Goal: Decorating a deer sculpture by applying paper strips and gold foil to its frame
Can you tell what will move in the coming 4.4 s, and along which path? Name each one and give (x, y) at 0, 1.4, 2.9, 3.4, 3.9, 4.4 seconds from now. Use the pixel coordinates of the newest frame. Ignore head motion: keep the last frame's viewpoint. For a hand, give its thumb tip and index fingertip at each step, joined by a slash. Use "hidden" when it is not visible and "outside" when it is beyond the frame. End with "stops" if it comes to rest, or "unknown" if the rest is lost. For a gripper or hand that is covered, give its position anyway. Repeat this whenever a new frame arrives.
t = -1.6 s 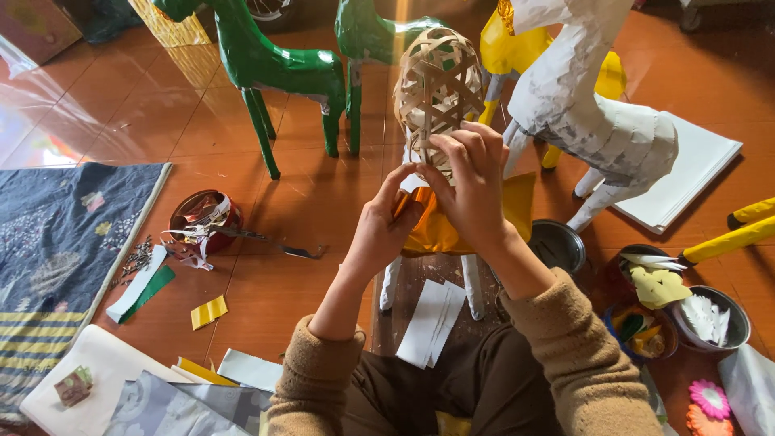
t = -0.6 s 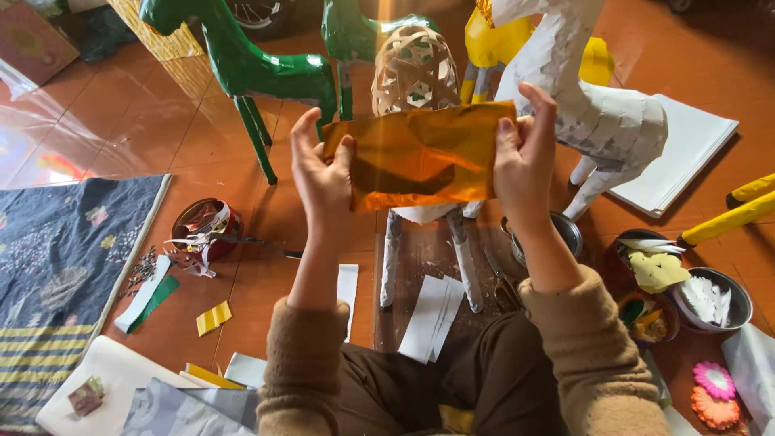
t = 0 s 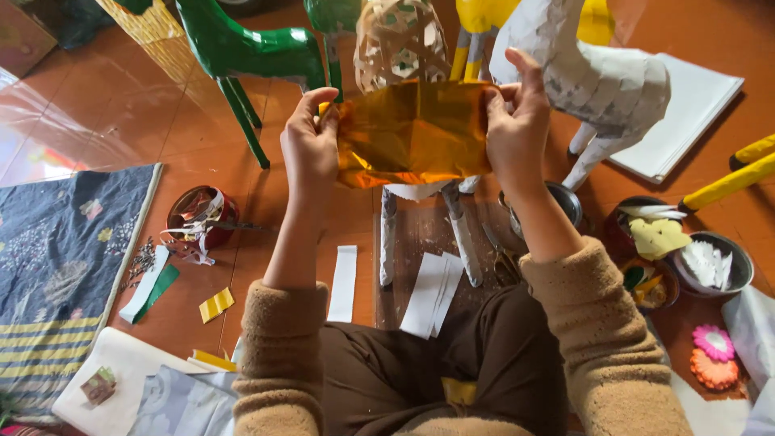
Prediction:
deer sculpture with woven bamboo head: (406, 73) (415, 83) (329, 148) (297, 207) (301, 197) (315, 196)
gold foil sheet: (414, 133) (415, 127) (297, 126) (304, 247) (314, 239) (330, 237)
left hand: (336, 110)/(340, 97) (376, 98)/(361, 99) (255, 109)/(292, 95) (259, 248)/(297, 221) (268, 245)/(300, 224) (279, 245)/(318, 227)
right hand: (497, 98)/(507, 53) (441, 87)/(453, 74) (378, 164)/(387, 122) (329, 260)/(324, 217) (336, 266)/(332, 255) (343, 252)/(355, 248)

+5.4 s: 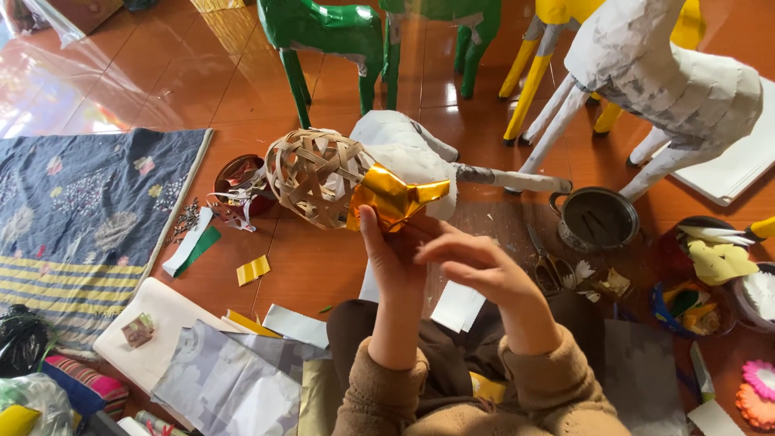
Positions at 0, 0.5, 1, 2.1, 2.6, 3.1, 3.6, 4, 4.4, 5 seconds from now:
deer sculpture with woven bamboo head: (387, 154) (382, 152) (379, 152) (380, 150) (380, 151) (381, 149) (378, 146) (366, 115) (440, 77) (465, 84)
gold foil sheet: (394, 199) (387, 198) (388, 198) (384, 195) (385, 196) (388, 194) (388, 191) (383, 139) (441, 103) (474, 121)
left hand: (351, 198)/(382, 191) (355, 198)/(373, 185) (359, 206)/(379, 195) (361, 203)/(384, 191) (363, 205)/(390, 188) (370, 204)/(389, 185) (366, 194)/(388, 173) (360, 141)/(381, 136) (429, 78)/(445, 98) (478, 87)/(467, 118)
right hand: (441, 257)/(420, 251) (406, 218)/(410, 206) (393, 213)/(414, 177) (416, 204)/(419, 202) (423, 210)/(421, 205) (411, 218)/(413, 202) (409, 202)/(399, 135) (408, 179)/(414, 99) (441, 132)/(453, 157) (445, 160)/(446, 158)

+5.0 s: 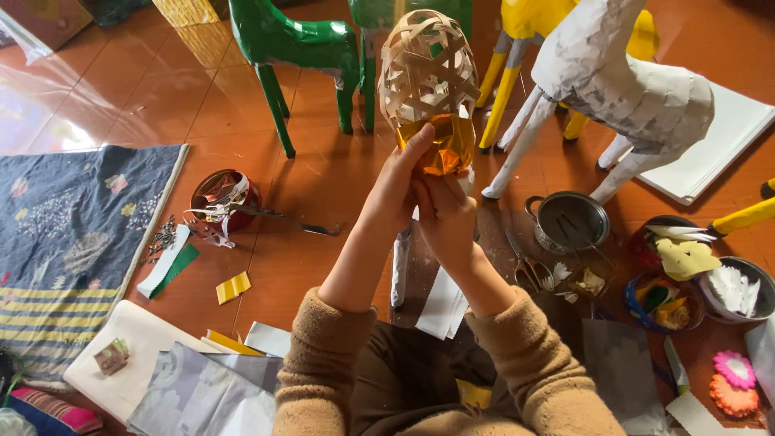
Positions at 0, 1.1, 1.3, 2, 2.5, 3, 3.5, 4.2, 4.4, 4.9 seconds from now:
deer sculpture with woven bamboo head: (430, 109) (442, 116) (440, 116) (441, 115) (438, 116) (438, 116) (449, 116) stops
gold foil sheet: (441, 144) (451, 151) (451, 155) (451, 155) (448, 153) (449, 151) (452, 150) stops
left hand: (440, 115)/(432, 142) (454, 121)/(445, 150) (451, 120)/(445, 149) (443, 135)/(455, 125) (397, 120)/(439, 106) (391, 116)/(423, 102) (422, 204)/(446, 185) (424, 191)/(431, 189) (431, 193)/(437, 186) (472, 192)/(461, 189)
right hand: (416, 180)/(418, 179) (458, 201)/(445, 177) (452, 208)/(456, 202) (570, 119)/(575, 73) unknown

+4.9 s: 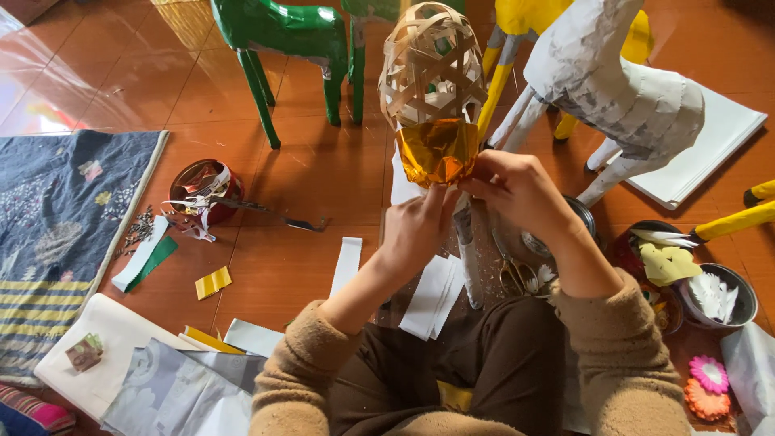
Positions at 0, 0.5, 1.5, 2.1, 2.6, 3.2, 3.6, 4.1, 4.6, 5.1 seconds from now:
deer sculpture with woven bamboo head: (434, 111) (434, 111) (426, 172) (422, 175) (434, 174) stops
gold foil sheet: (437, 151) (435, 152) (448, 124) stops
white paper strip: (424, 299) (424, 299) (424, 299) (424, 299) (424, 299) (430, 289) (418, 285) (418, 289) (417, 288) (429, 277)
thin glue stick: hidden hidden (543, 225) (543, 225) (554, 223) (536, 252) (451, 272) (423, 268) (436, 254) (478, 334)
left hand: (454, 191)/(443, 187) (451, 197)/(443, 188) (399, 261)/(395, 243) (400, 266)/(380, 236) (419, 328)/(403, 316) (405, 312)/(403, 310) (408, 307)/(406, 312) (416, 318)/(412, 319) (417, 315)/(419, 312) (429, 290)/(430, 282)
right hand: (461, 179)/(467, 178) (457, 182)/(466, 182) (462, 245)/(470, 229) (463, 253)/(475, 221) (553, 263)/(558, 247) (543, 258)/(540, 255) (482, 310)/(478, 300) (446, 303)/(440, 290) (458, 297)/(452, 286) (487, 362)/(477, 343)

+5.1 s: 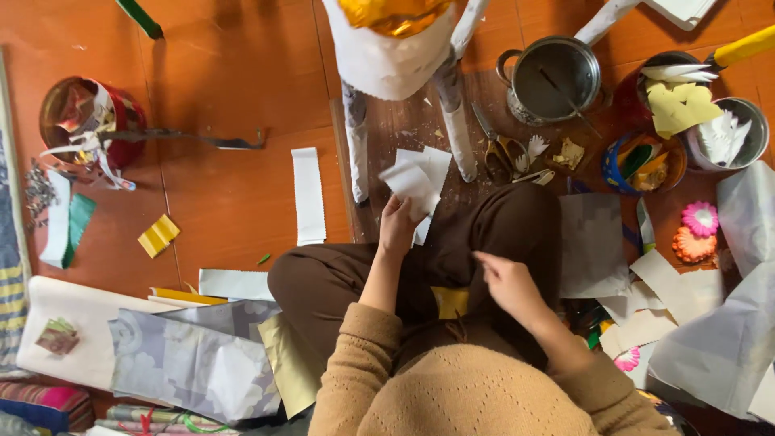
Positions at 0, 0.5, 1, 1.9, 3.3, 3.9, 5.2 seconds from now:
deer sculpture with woven bamboo head: (392, 58) (392, 58) (392, 58) outside outside outside outside
white paper strip: (409, 188) (441, 185) (482, 91) (464, 46) (460, 74) (450, 74) hidden
thin glue stick: (480, 262) (555, 158) (580, 66) stops
left hand: (410, 198)/(411, 188) (430, 183)/(434, 182) (416, 138)/(455, 135) (461, 103)/(444, 106) (456, 75)/(446, 63) (460, 78)/(449, 72) (469, 52)/(446, 56)
right hand: (487, 271)/(474, 253) (543, 163)/(538, 158) (465, 102)/(470, 102) (442, 74)/(441, 78) (466, 74)/(465, 85) (464, 75)/(470, 62) (437, 129)/(439, 118)

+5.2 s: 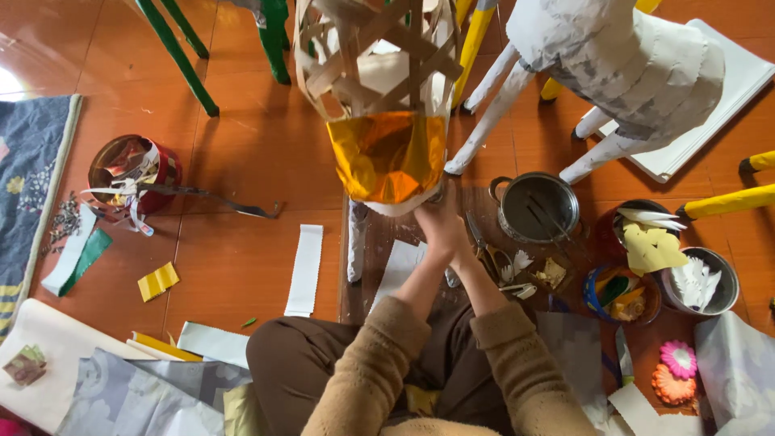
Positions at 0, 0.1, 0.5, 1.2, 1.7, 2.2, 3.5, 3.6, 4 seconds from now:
deer sculpture with woven bamboo head: (385, 103) (385, 102) (402, 137) (406, 165) stops
white paper strip: hidden hidden (445, 213) (452, 199) stops
white paper strip: (395, 271) (395, 271) (395, 271) (395, 271) (395, 271) (395, 271) (368, 274) (364, 273) (346, 276)
thin glue stick: (540, 217) (540, 217) (540, 217) (540, 217) (540, 217) (523, 227) (406, 262) (403, 262) (389, 256)
left hand: (454, 182)/(436, 180) (460, 182)/(427, 172) (373, 221)/(351, 197) (381, 234)/(365, 194) (375, 240)/(346, 212) (395, 310)/(373, 302) (393, 313)/(384, 313) (392, 312)/(384, 313) (395, 303)/(396, 299)
right hand: (426, 233)/(429, 224) (424, 230)/(430, 217) (426, 227)/(442, 202) (433, 214)/(446, 210) (482, 237)/(485, 216) (531, 253)/(534, 241) (428, 292)/(422, 276) (423, 289)/(420, 274) (418, 298)/(413, 281)

